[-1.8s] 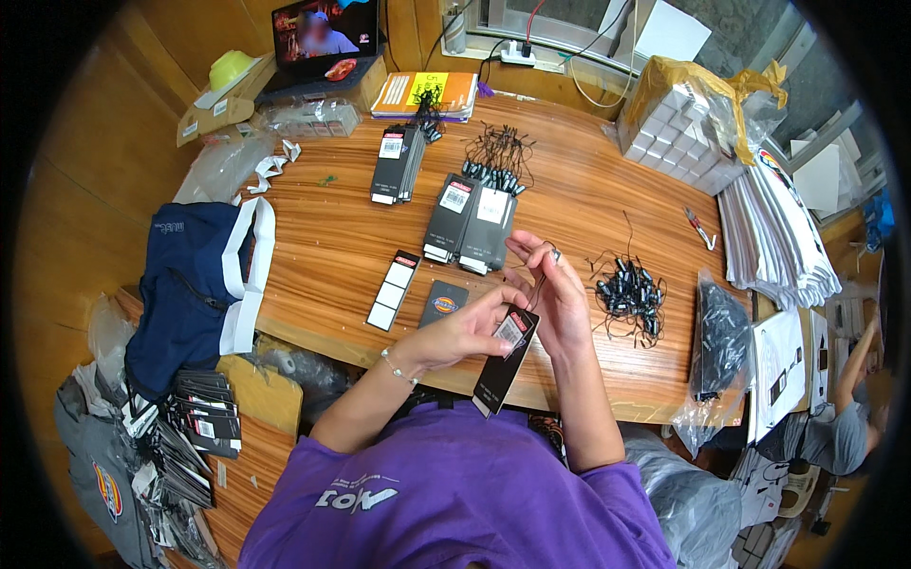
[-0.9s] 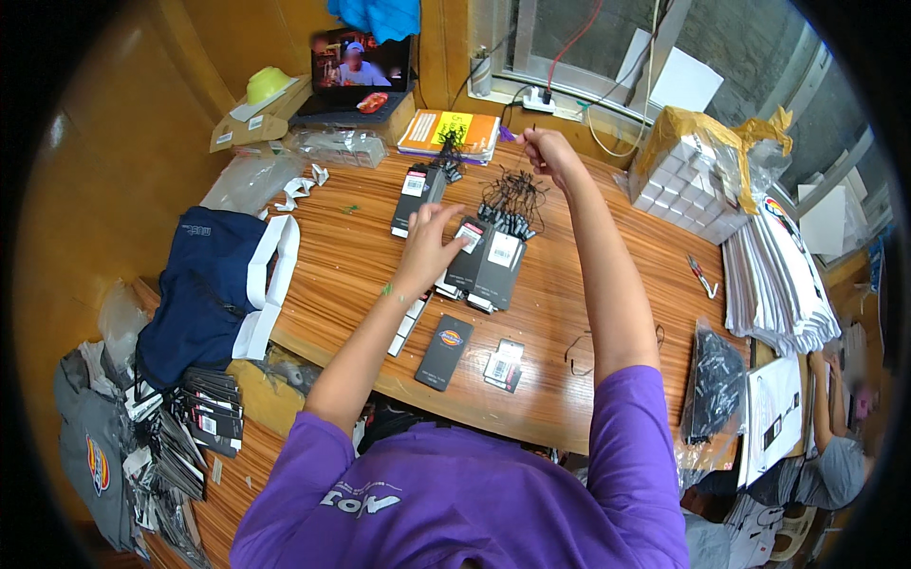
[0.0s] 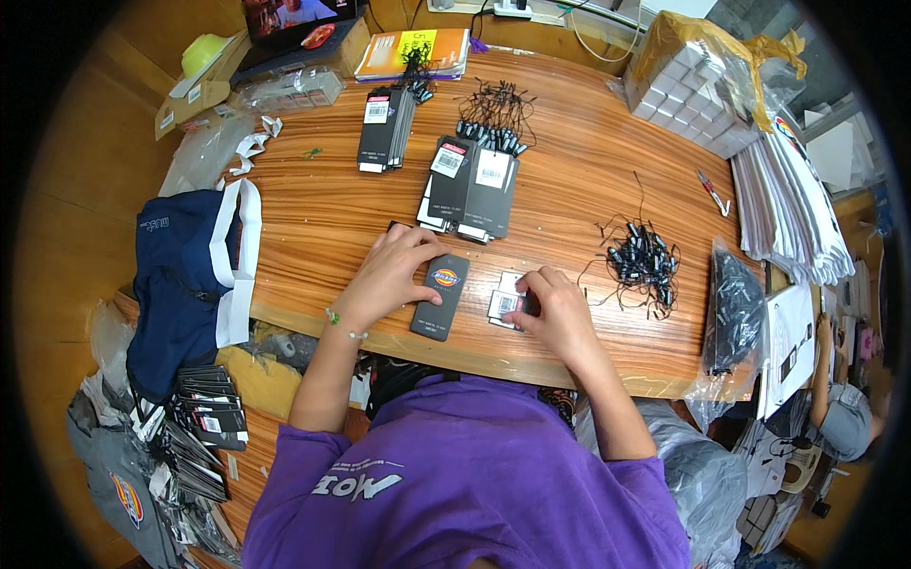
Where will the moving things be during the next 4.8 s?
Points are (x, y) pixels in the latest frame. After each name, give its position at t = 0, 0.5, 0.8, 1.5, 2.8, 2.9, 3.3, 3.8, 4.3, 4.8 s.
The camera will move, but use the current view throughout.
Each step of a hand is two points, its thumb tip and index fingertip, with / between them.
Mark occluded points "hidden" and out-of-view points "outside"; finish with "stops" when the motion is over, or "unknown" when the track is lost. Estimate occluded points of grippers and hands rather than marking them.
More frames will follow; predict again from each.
black Dickies logo tag: (440, 296) (431, 305) (499, 330) (530, 332) (532, 322) (526, 321) (523, 300) (536, 284) (544, 288) (550, 284)
small barcode tag: (505, 304) (517, 311) (492, 319) (498, 315) (523, 309) (518, 311) (518, 284) (528, 267) (533, 272) hidden
black cord with plastic seal: hidden hidden hidden (660, 296) (549, 290) (543, 289) (557, 263) (549, 310) (539, 356) (521, 354)
left hand: (438, 305)/(446, 251) (438, 288)/(443, 265) (483, 313)/(487, 290) (493, 312)/(495, 283) (519, 304)/(527, 297) (513, 304)/(521, 297) (511, 279)/(518, 259) (518, 274)/(522, 250) (524, 278)/(530, 253) (527, 290)/(540, 271)
right hand: (514, 312)/(528, 293) (520, 308)/(523, 299) (503, 312)/(522, 273) (668, 296)/(668, 291) (648, 297)/(636, 292) (669, 299)/(661, 290) (640, 274)/(640, 269) (549, 286)/(557, 292) (550, 278)/(559, 285) (554, 275)/(554, 279)

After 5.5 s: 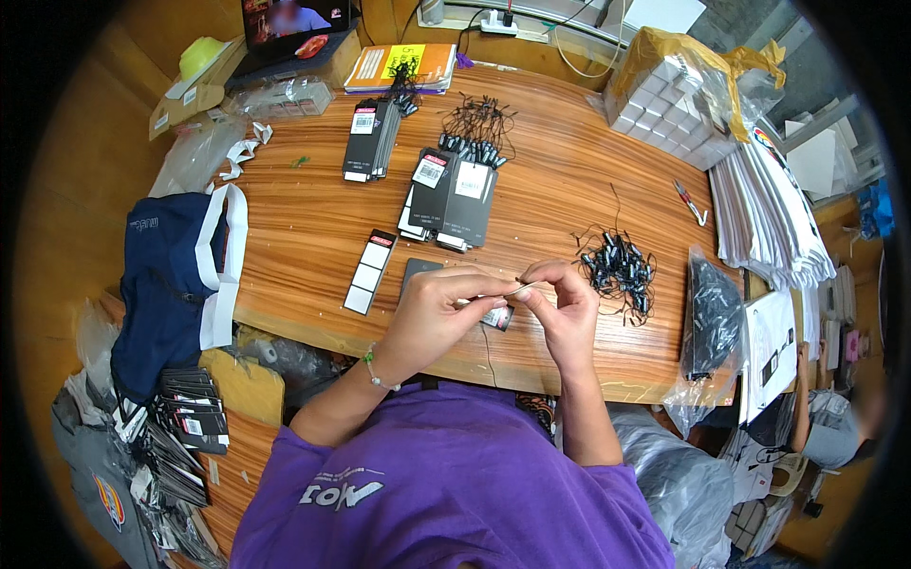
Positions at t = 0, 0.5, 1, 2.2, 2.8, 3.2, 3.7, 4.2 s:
black Dickies logo tag: (501, 293) (500, 289) (567, 322) (513, 336) (518, 331) (512, 333) (521, 336) (494, 306)
black cord with plastic seal: (488, 353) (537, 297) (581, 321) hidden hidden hidden (518, 290) (521, 298)
long black and white strip tag: (370, 272) (370, 272) (370, 272) (493, 294) (492, 303) (466, 255) (477, 295) (487, 336)
left hand: (499, 301)/(511, 283) (486, 311)/(502, 305) (395, 251)/(388, 207) (506, 295)/(504, 278) (514, 301)/(520, 287) (509, 312)/(520, 303) (497, 301)/(506, 289) (510, 293)/(504, 281)
right hand: (519, 290)/(529, 279) (555, 280)/(553, 285) (629, 308)/(629, 293) (534, 303)/(551, 278) (535, 289)/(547, 261) (541, 281)/(535, 282) (607, 258)/(592, 257) (610, 257)/(597, 255)

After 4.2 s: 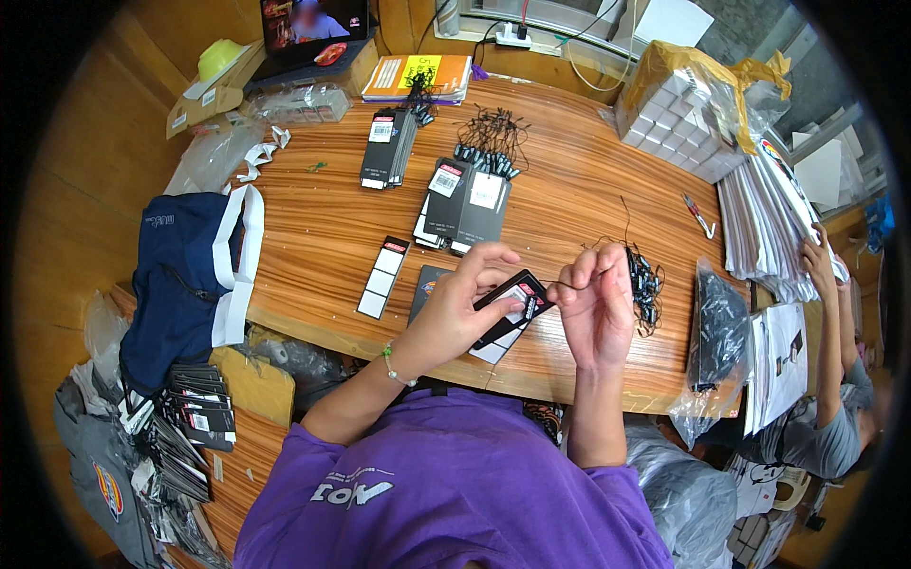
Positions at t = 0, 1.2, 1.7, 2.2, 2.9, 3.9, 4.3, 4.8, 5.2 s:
black Dickies logo tag: (505, 312) (510, 318) (496, 339) (518, 306) (493, 239) (444, 197) stops
small barcode tag: (521, 300) hidden hidden (526, 297) (499, 218) (445, 180) stops
black cord with plastic seal: (532, 304) (522, 296) (525, 315) (541, 248) (550, 171) (471, 155) hidden hidden hidden
long black and white strip tag: (498, 341) hidden hidden hidden (471, 279) hidden hidden hidden hidden
black Dickies logo tag: (426, 292) (426, 292) (426, 292) (426, 292) (426, 292) (426, 292) (426, 292) (431, 306) (477, 342)
small barcode tag: (503, 316) (503, 316) (503, 316) (503, 316) (503, 316) (503, 316) (503, 316) (499, 319) (483, 335)
left hand: (521, 300)/(516, 288) (517, 304)/(515, 286) (517, 321)/(519, 306) (514, 295)/(507, 254) (497, 218)/(502, 193) (447, 288)/(442, 259) (442, 311)/(443, 263) (431, 303)/(429, 263) (463, 327)/(469, 301)
right hand: (618, 266)/(605, 264) (544, 298)/(555, 282) (533, 312)/(541, 302) (561, 255)/(539, 279) (571, 156)/(550, 160) (522, 96)/(518, 99) (521, 247)/(524, 232) (510, 333)/(522, 321) (488, 332)/(501, 305)

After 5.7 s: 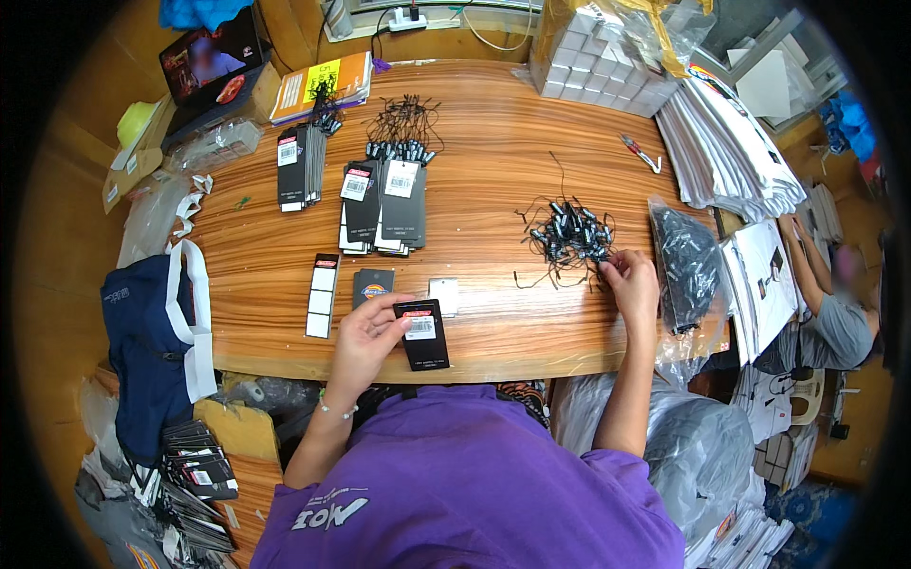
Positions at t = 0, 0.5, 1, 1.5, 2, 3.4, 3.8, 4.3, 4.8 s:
black Dickies logo tag: (423, 336) (444, 337) (485, 322) (460, 325) (430, 273) (447, 264) (429, 283) (432, 293) hidden
small barcode tag: (420, 326) (442, 329) (481, 319) (464, 316) (434, 268) hidden (432, 279) (435, 285) hidden
black cord with plastic seal: (601, 266) (637, 245) (495, 292) (473, 278) hidden hidden hidden hidden (439, 322)
left hand: (409, 321)/(412, 297) (431, 325)/(435, 310) (475, 314)/(486, 307) (459, 301)/(467, 291) (429, 270)/(429, 248) (439, 284)/(445, 260) (431, 284)/(435, 257) (437, 285)/(439, 258) (435, 296)/(443, 286)
right hand: (612, 263)/(619, 263) (640, 245)/(635, 241) (545, 285)/(537, 270) (564, 260)/(560, 244) (463, 281)/(467, 288) (456, 271)/(468, 286) (458, 262)/(470, 246) (451, 270)/(456, 260) (463, 278)/(459, 282)

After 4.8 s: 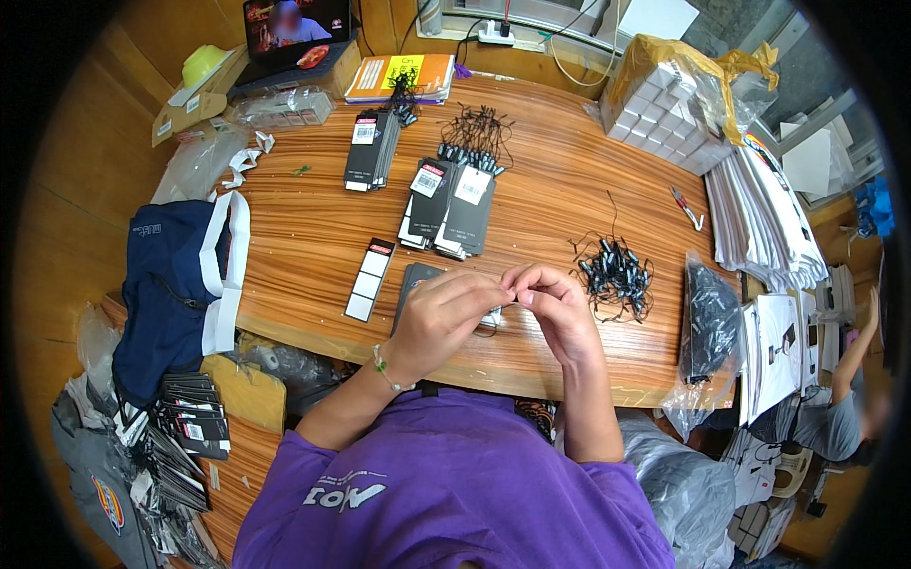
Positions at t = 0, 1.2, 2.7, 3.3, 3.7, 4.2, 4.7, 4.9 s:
black Dickies logo tag: hidden (575, 314) (515, 323) (551, 364) (526, 346) (508, 303) (523, 294) (520, 324)
black cord with plastic seal: (491, 327) (591, 305) hidden (544, 302) (548, 286) (518, 292) (508, 281) (512, 289)
long black and white strip tag: (369, 280) (366, 277) (486, 257) (507, 322) hidden hidden hidden hidden
left hand: (494, 302)/(506, 295) (369, 263)/(367, 231) (512, 311)/(529, 303) (526, 312)/(528, 307) (551, 356)/(540, 284) (511, 289)/(510, 277) (512, 291)/(502, 271) (508, 293)/(499, 282)
right hand: (523, 292)/(518, 294) (617, 281)/(618, 268) (554, 288)/(547, 286) (652, 249)/(649, 249) (645, 261)/(636, 256) (650, 261)/(641, 257) (555, 288)/(556, 280) (539, 293)/(543, 284)

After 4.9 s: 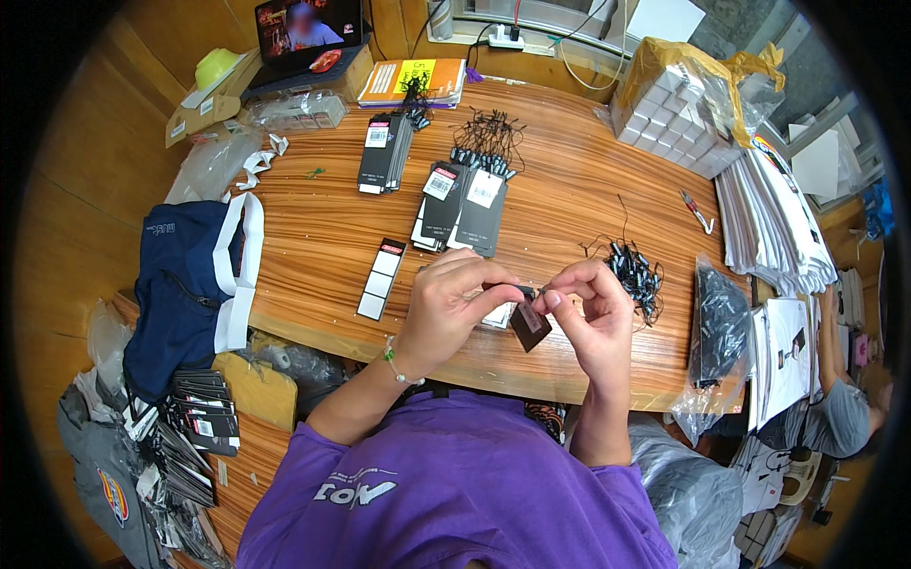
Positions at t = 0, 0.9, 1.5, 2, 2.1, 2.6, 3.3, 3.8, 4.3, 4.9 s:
black Dickies logo tag: (530, 324) (507, 321) (538, 332) (484, 293) (457, 258) (442, 204) stops
small barcode tag: (531, 316) (534, 314) (536, 313) (485, 265) (462, 230) (441, 181) stops
black cord with plastic seal: (522, 290) (523, 305) (550, 238) (546, 230) (524, 190) (469, 160) hidden hidden hidden hidden
black Dickies logo tag: (427, 302) (427, 302) (427, 302) (427, 302) (427, 302) (427, 302) (427, 302) (427, 302) (443, 320) (503, 333)
small barcode tag: (496, 307) (496, 307) (496, 307) (496, 307) (496, 307) (496, 307) (496, 307) (497, 307) (477, 335) (489, 326)
left hand: (518, 295)/(510, 284) (514, 309)/(516, 309) (519, 301)/(508, 258) (497, 271)/(499, 229) (470, 235)/(476, 201) (442, 186)/(438, 154) (427, 314)/(422, 264) (425, 314)/(433, 261) (437, 312)/(437, 288) (480, 323)/(488, 303)
right hand: (549, 294)/(553, 286) (529, 315)/(540, 298) (561, 256)/(547, 263) (569, 209)/(550, 213) (567, 156)/(552, 164) (495, 71)/(486, 78) (514, 128)/(512, 131) (502, 315)/(514, 290) (481, 334)/(494, 311) (597, 270)/(600, 267)

